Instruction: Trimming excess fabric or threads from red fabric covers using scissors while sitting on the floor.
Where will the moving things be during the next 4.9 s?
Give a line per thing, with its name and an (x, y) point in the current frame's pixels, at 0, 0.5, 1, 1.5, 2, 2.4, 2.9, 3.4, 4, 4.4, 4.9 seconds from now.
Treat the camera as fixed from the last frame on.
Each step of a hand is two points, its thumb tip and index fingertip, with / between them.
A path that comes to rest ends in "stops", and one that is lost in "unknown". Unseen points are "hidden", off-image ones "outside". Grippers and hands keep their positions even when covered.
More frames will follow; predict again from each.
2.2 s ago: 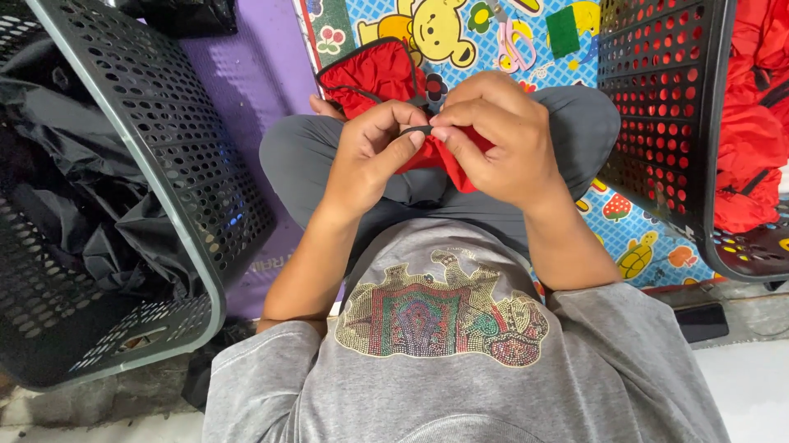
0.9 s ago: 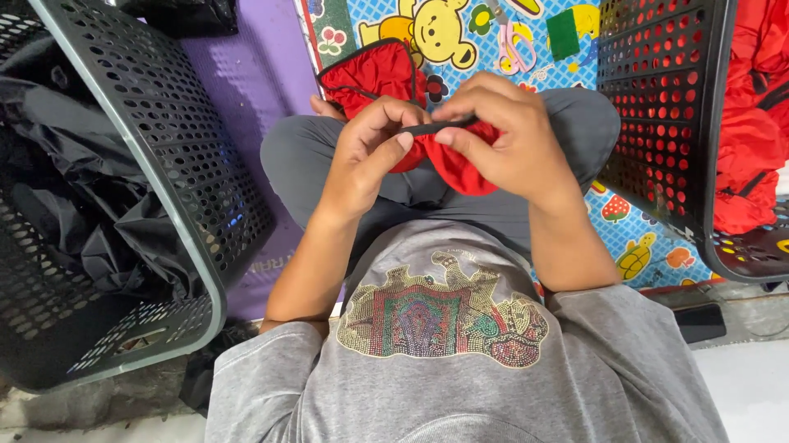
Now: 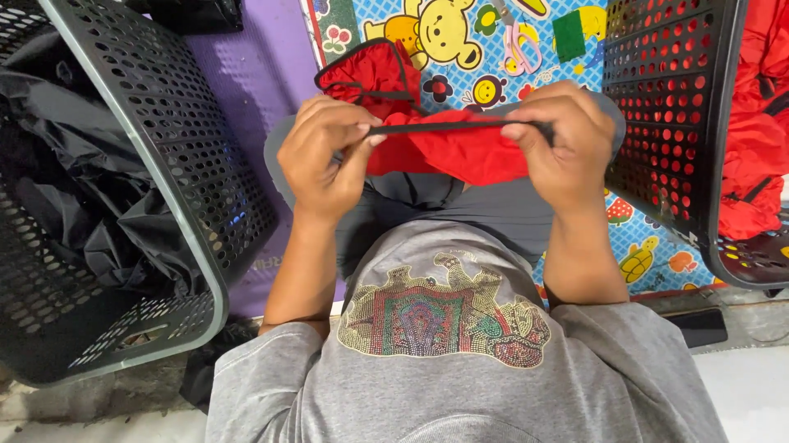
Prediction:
red fabric cover with black trim: (425, 129) (433, 126) (422, 132) (433, 124) (435, 128) (444, 123) (447, 123) (422, 137) (412, 143) (417, 140) (426, 133)
left hand: (380, 125)/(373, 134) (423, 137)/(423, 145) (316, 138)/(315, 137) (318, 103)/(322, 115) (289, 121)/(284, 128) (323, 128)/(322, 138) (427, 136)/(425, 135) (273, 113)/(270, 132) (202, 110)/(225, 132) (259, 139)/(253, 132) (219, 111)/(216, 121)
right hand: (503, 118)/(511, 114) (488, 126)/(488, 148) (537, 137)/(539, 137) (558, 102)/(557, 96) (597, 126)/(598, 125) (543, 129)/(539, 131) (487, 125)/(478, 133) (533, 137)/(539, 138) (565, 149)/(530, 126) (525, 137)/(526, 112) (579, 108)/(580, 145)

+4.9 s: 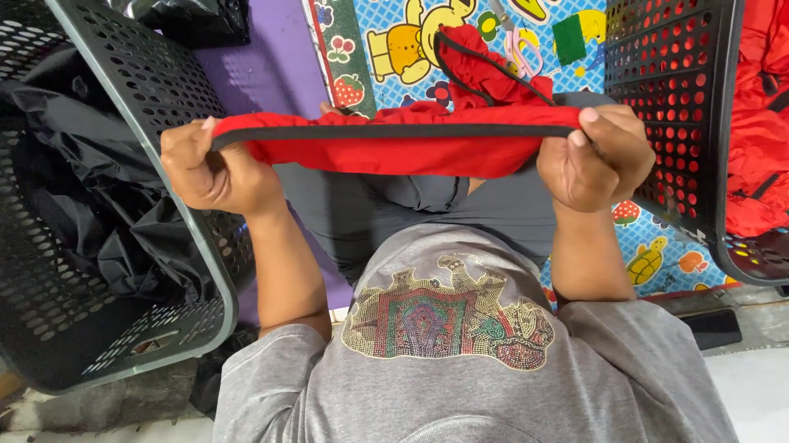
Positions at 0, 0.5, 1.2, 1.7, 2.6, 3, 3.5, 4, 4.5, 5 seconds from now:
red fabric cover with black trim: (419, 135) (428, 120) (454, 115) (443, 112) (410, 108) (421, 119) (430, 114) (429, 114) (419, 119) (413, 100)
left hand: (221, 120)/(218, 129) (347, 137)/(341, 75) (431, 141)/(439, 141) (435, 142)/(439, 134) (415, 134)/(412, 137) (420, 140)/(405, 143) (430, 140)/(422, 116) (421, 136)/(412, 124) (413, 139)/(400, 124) (430, 136)/(423, 122)
right hand: (570, 107)/(570, 143) (482, 112)/(478, 127) (463, 138)/(470, 160) (456, 160)/(461, 152) (435, 144)/(434, 151) (439, 137)/(438, 141) (452, 125)/(447, 131) (443, 130)/(439, 136) (445, 139)/(450, 112) (447, 126)/(451, 122)

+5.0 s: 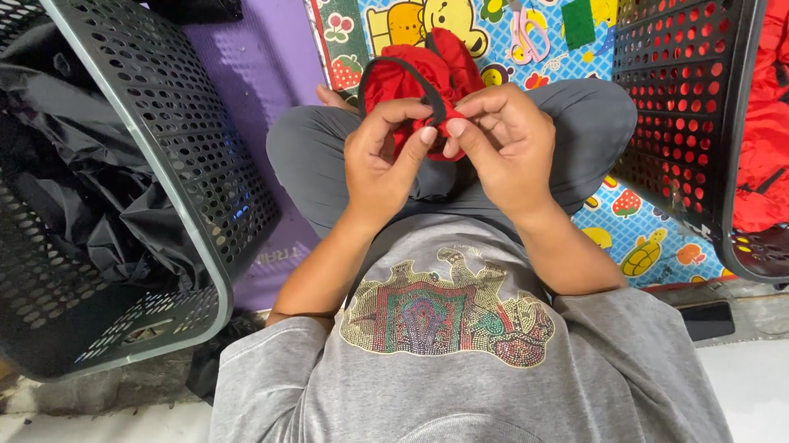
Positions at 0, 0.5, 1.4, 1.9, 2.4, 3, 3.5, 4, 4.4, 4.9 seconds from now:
red fabric cover with black trim: (419, 91) (426, 106) (411, 97) (417, 98) (434, 112) (426, 99) (428, 100) (440, 126) (434, 129) (430, 131)
pink-handled scissors: (521, 26) (521, 26) (521, 26) (521, 26) (521, 26) (521, 26) (521, 26) (521, 26) (521, 26) (502, 2)
left hand: (437, 130)/(429, 114) (423, 127)/(424, 119) (430, 135)/(431, 124) (420, 128)/(428, 123) (422, 124)/(427, 124) (430, 125)/(437, 122) (430, 131)/(429, 123) (420, 128)/(423, 118) (410, 112)/(417, 108) (391, 100)/(398, 96)
right hand: (454, 119)/(459, 115) (449, 121)/(450, 110) (455, 119)/(457, 122) (443, 115)/(447, 120) (468, 108)/(467, 110) (448, 109)/(453, 119) (450, 121)/(450, 113) (477, 93)/(481, 94) (524, 35)/(542, 28) (524, 52)/(535, 37)

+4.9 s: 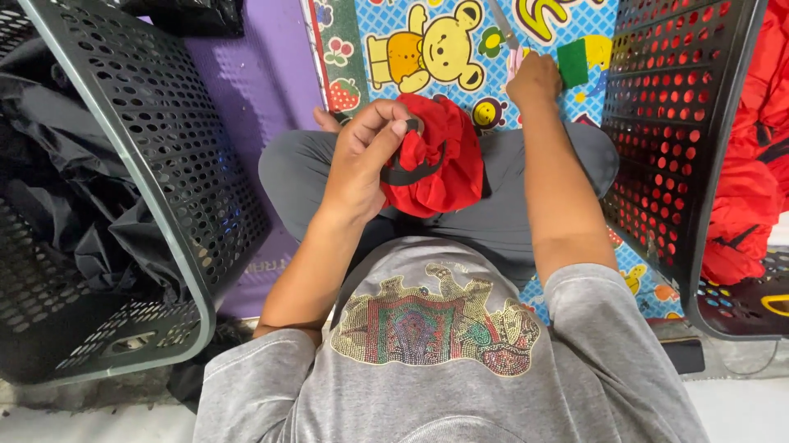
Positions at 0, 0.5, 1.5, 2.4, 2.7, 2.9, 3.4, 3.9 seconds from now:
red fabric cover with black trim: (436, 158) (421, 164) (404, 198) (403, 207) stops
pink-handled scissors: (514, 49) (423, 86) (433, 199) (440, 199) stops
left hand: (401, 126)/(408, 123) (386, 125)/(390, 126) (384, 139)/(392, 132) (384, 146)/(395, 138) (385, 148)/(395, 139) (386, 148)/(397, 139) (387, 149)/(398, 140) (387, 143)/(393, 135)
right hand: (517, 84)/(528, 71) (501, 86)/(507, 66) (468, 207)/(481, 185) (479, 206)/(485, 186) (491, 201)/(493, 182) (497, 201)/(494, 184) (502, 196)/(500, 184) (508, 195)/(504, 185)

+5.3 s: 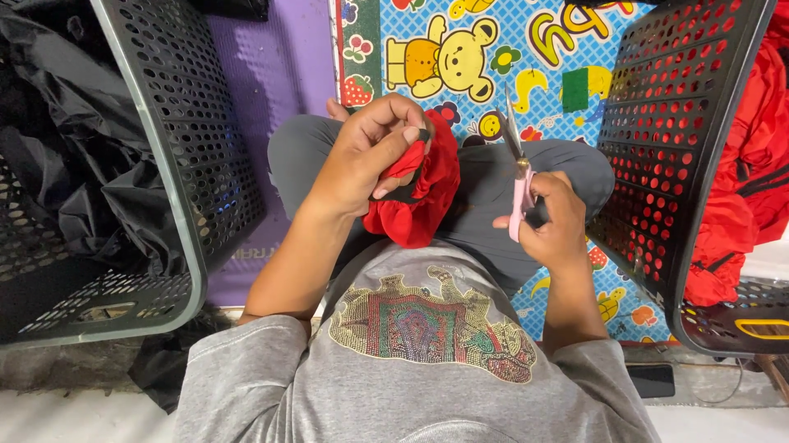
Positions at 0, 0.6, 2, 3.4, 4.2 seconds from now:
pink-handled scissors: (520, 165) (484, 178) stops
right hand: (497, 208)/(520, 189) (504, 219)/(506, 198) stops

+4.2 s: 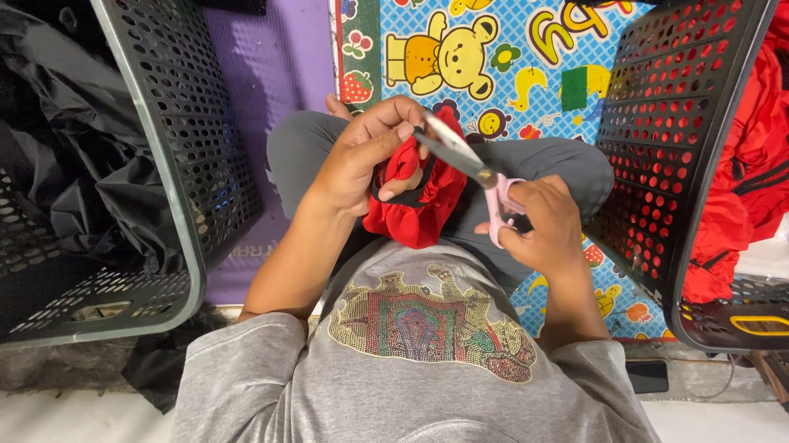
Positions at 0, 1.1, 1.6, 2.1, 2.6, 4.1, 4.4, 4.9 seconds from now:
red fabric cover with black trim: (417, 187) (411, 175) (420, 178) (421, 183) (418, 180) (432, 136) (434, 139) (447, 139)
pink-handled scissors: (485, 176) (510, 167) (477, 191) (485, 181) (501, 174) (586, 56) stops
left hand: (404, 128)/(415, 128) (404, 128)/(411, 123) (415, 130)/(420, 126) (410, 129)/(414, 123) (400, 127)/(407, 119) (424, 98)/(425, 84) (421, 100)/(407, 76) (452, 103)/(468, 92)
right hand: (502, 216)/(505, 196) (516, 208)/(525, 199) (475, 243)/(491, 217) (500, 218)/(509, 204) (500, 213)/(513, 201) (484, 71)/(487, 45) (439, 122)/(436, 103) (469, 100)/(469, 87)

